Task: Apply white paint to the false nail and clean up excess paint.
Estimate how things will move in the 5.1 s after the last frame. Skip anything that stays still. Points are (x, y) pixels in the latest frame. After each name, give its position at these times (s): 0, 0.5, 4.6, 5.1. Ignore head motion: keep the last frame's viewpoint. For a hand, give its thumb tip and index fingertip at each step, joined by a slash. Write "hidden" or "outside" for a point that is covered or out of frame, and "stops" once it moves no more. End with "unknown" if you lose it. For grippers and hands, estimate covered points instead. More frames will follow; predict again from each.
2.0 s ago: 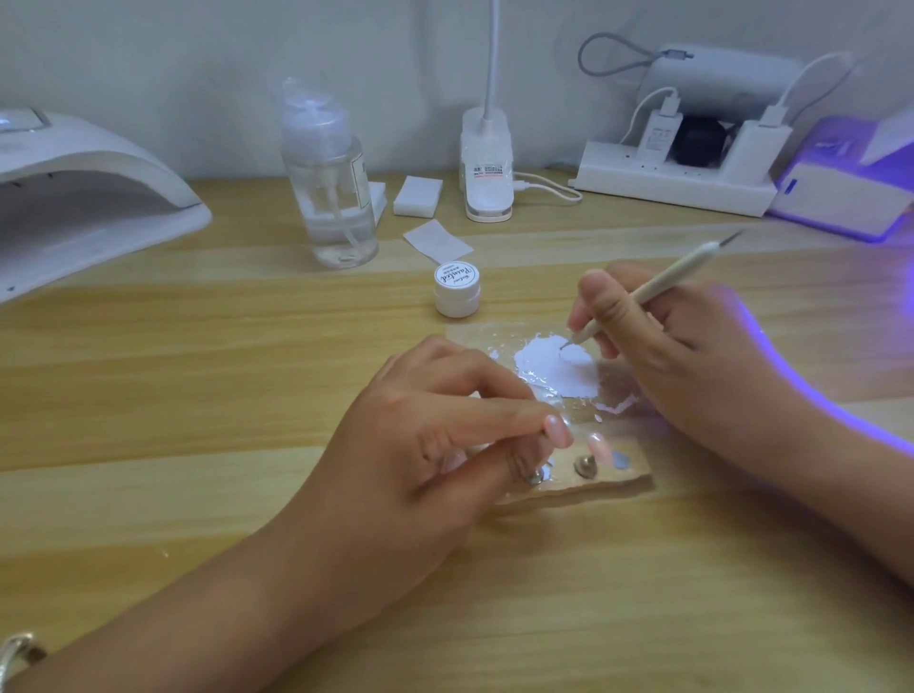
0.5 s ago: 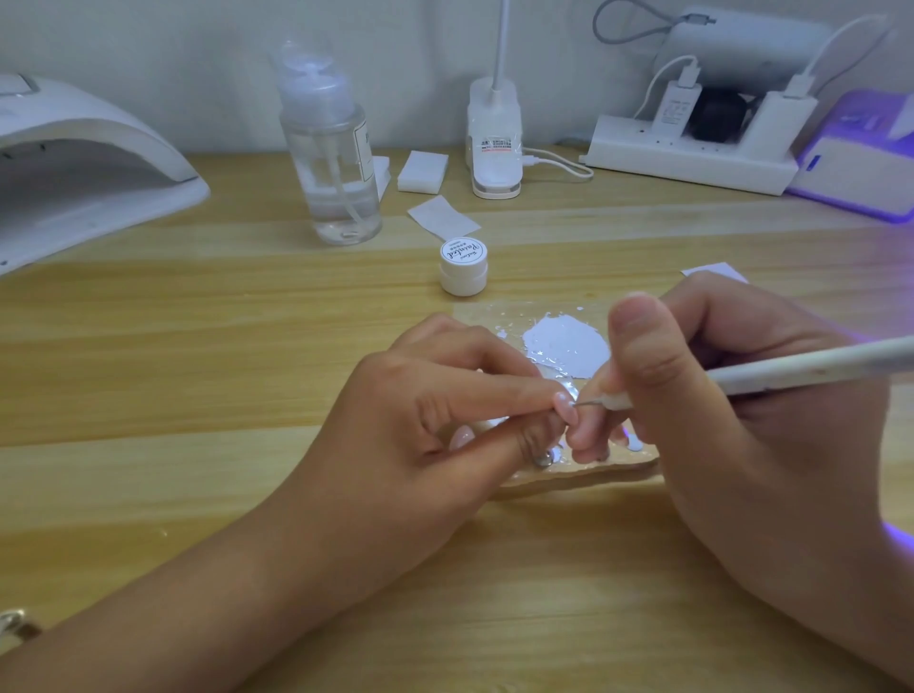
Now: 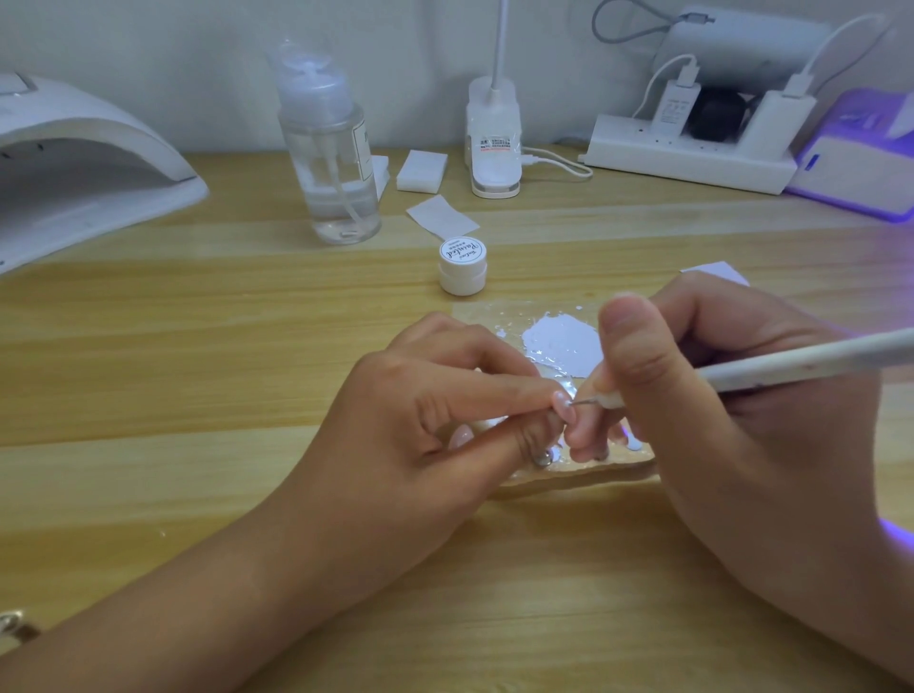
white dotting tool: (788, 342) (804, 312) hidden (778, 418)
pink false nail on metal stand: (566, 409) (564, 410) hidden (639, 430)
left hand: (568, 416)/(592, 425) (566, 419)/(589, 420) (587, 474)/(566, 439) (575, 465)/(563, 440)

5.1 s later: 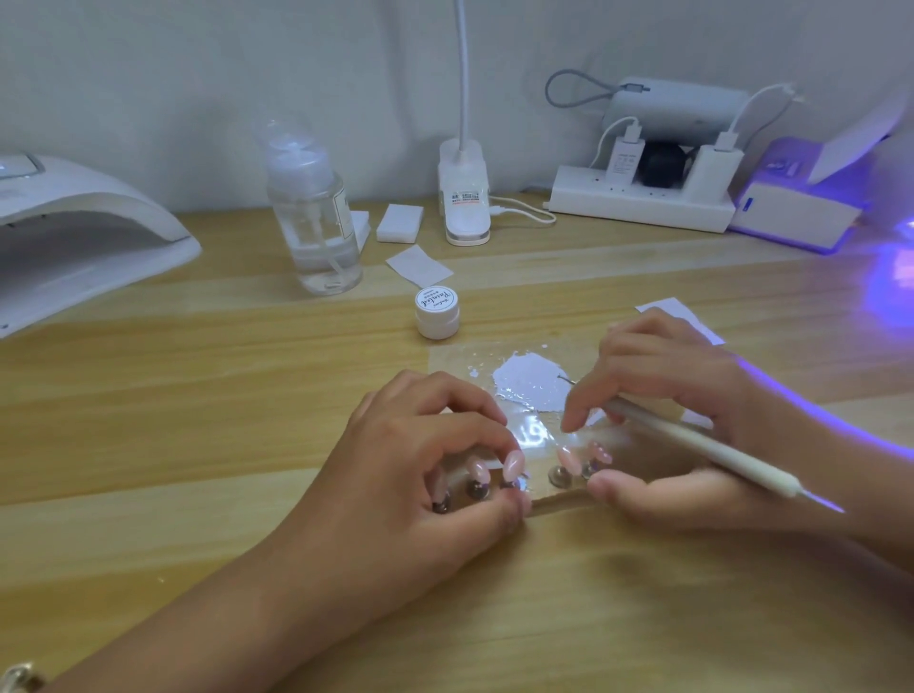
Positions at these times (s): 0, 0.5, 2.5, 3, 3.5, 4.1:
white dotting tool: (703, 444) (717, 466) hidden hidden hidden (595, 281)
pink false nail on metal stand: (567, 464) (559, 450) hidden hidden hidden (481, 390)
left hand: (535, 494)/(527, 472) (561, 485)/(561, 417) unknown
right hand: (588, 478)/(570, 440) (556, 459)/(553, 435) unknown

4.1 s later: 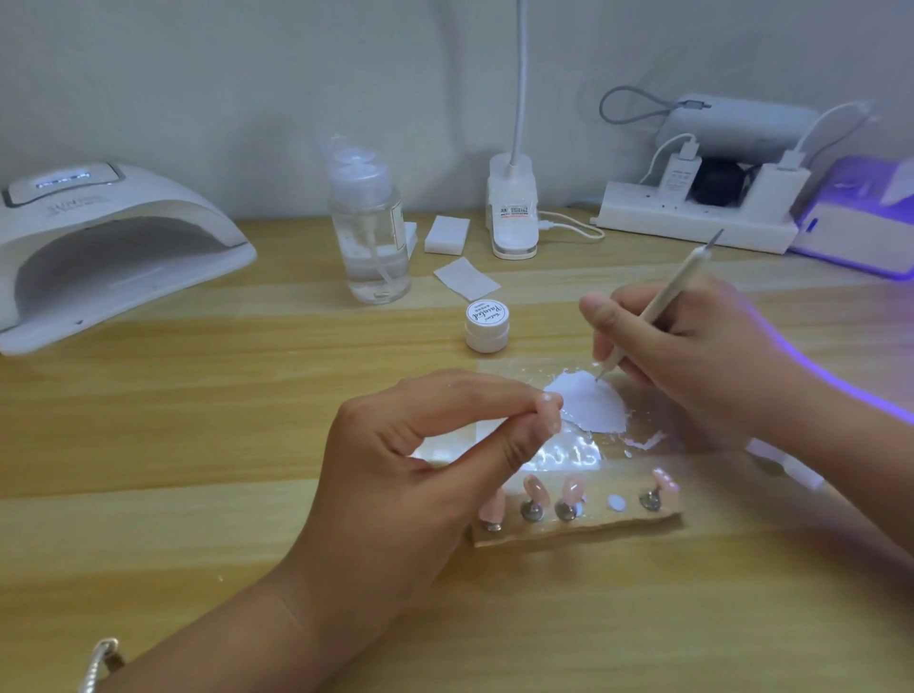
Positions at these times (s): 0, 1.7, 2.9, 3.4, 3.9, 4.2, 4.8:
white dotting tool: (660, 303) hidden (744, 329) (746, 320) (638, 322) (639, 319) (679, 301)
pink false nail on metal stand: (550, 412) hidden (552, 416) (548, 411) (509, 407) (511, 407) (519, 407)

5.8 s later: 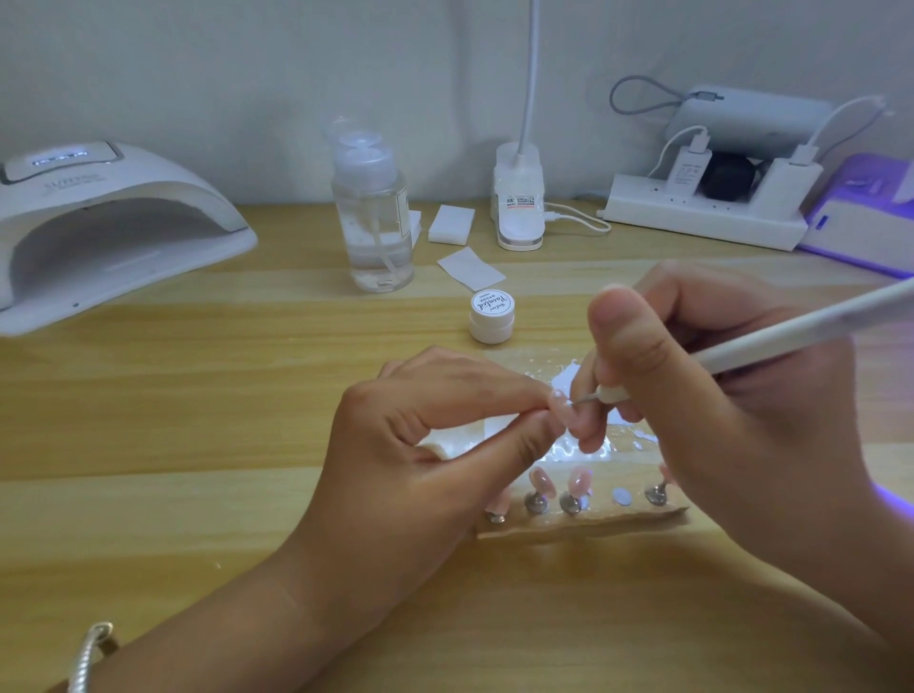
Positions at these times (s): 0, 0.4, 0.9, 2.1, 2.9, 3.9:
white dotting tool: (764, 343) (762, 338) (756, 336) (662, 319) (765, 350) (751, 351)
pink false nail on metal stand: (561, 409) (561, 411) (562, 411) (523, 402) (549, 396) (551, 397)
left hand: (557, 413)/(566, 407) (557, 413)/(565, 409) (559, 416)/(567, 413) (523, 408)/(536, 414) (554, 410)/(557, 397) (557, 408)/(560, 400)
right hand: (598, 282)/(619, 378) (594, 294)/(602, 386) (591, 283)/(611, 381) (573, 315)/(600, 368) (609, 283)/(624, 376) (581, 303)/(588, 380)

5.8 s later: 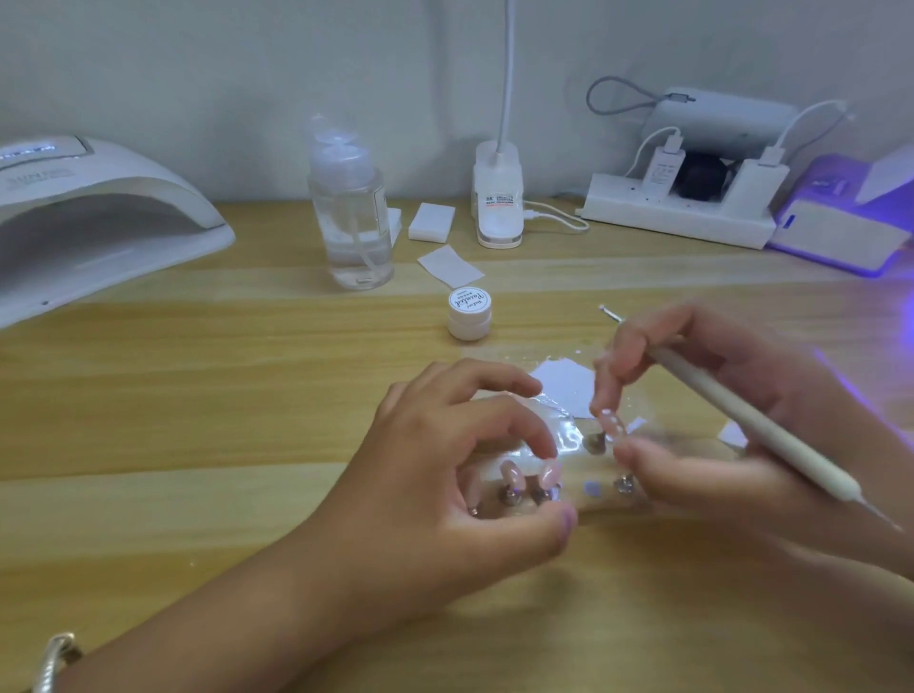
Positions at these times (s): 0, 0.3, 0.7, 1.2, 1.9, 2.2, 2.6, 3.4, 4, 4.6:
white dotting tool: (743, 414) (721, 466) (745, 312) (614, 295) (664, 268) (716, 259) (698, 305) (690, 303) (692, 303) (669, 258)
pink false nail on metal stand: (608, 427) (602, 474) stops
pink false nail on metal stand: (548, 479) (548, 479) (551, 478) (547, 456) (529, 410) (525, 408) (533, 413) (536, 419) (535, 420) (526, 411)
left hand: (579, 519)/(566, 463) (567, 490)/(556, 481) (570, 475)/(558, 486) (540, 454)/(540, 453) (544, 422)/(544, 440) (535, 422)/(540, 420) (541, 416)/(557, 420) (539, 421)/(560, 418) (539, 422)/(561, 422) (548, 414)/(549, 428)
right hand: (607, 451)/(616, 386) (606, 488)/(603, 435) (680, 256)/(619, 273) (547, 283)/(577, 347) (593, 219)/(583, 310) (561, 254)/(592, 329) (549, 270)/(570, 358) (532, 294)/(561, 376) (528, 300)/(561, 381) (574, 237)/(590, 324)

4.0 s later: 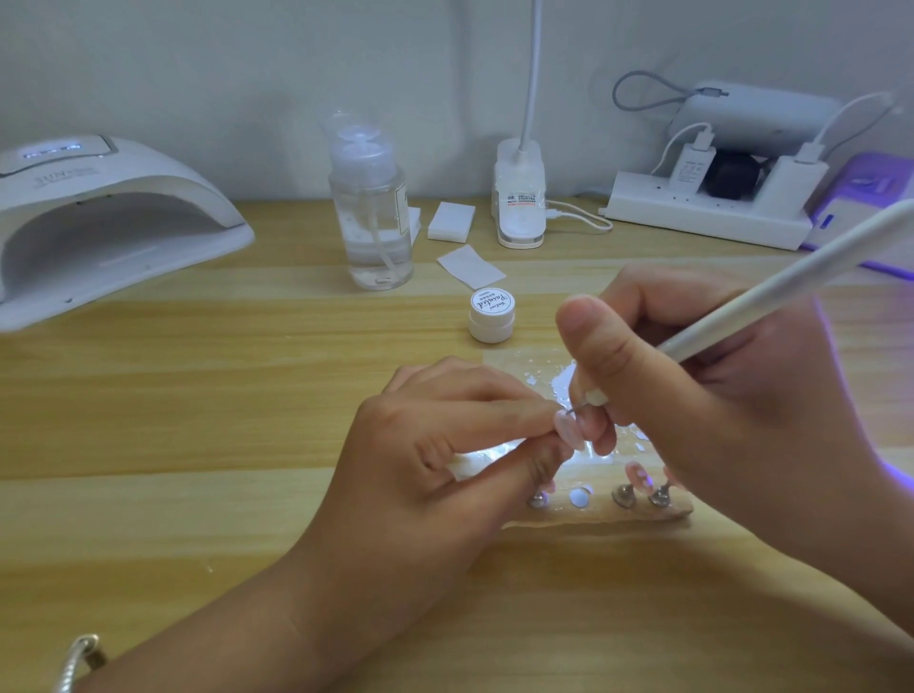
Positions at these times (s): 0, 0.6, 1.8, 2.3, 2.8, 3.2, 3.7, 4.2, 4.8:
white dotting tool: (750, 307) (713, 259) (774, 321) (767, 321) (755, 322) (756, 320) (783, 269) (660, 302) (658, 306)
pink false nail on metal stand: (568, 429) (559, 419) (560, 417) (560, 417) (559, 419) (558, 418) (555, 414) (530, 398) (515, 393)
left hand: (573, 431)/(596, 431) (583, 423)/(583, 438) (569, 423)/(580, 429) (568, 422)/(586, 427) (566, 424)/(587, 429) (564, 424)/(583, 428) (568, 416)/(574, 429) (536, 417)/(550, 426) (520, 409)/(533, 413)
right hand: (566, 302)/(599, 388) (611, 236)/(624, 328) (598, 288)/(610, 376) (582, 299)/(602, 389) (568, 312)/(589, 391) (566, 314)/(586, 392) (647, 213)/(666, 325) (593, 286)/(601, 363) (596, 291)/(598, 364)

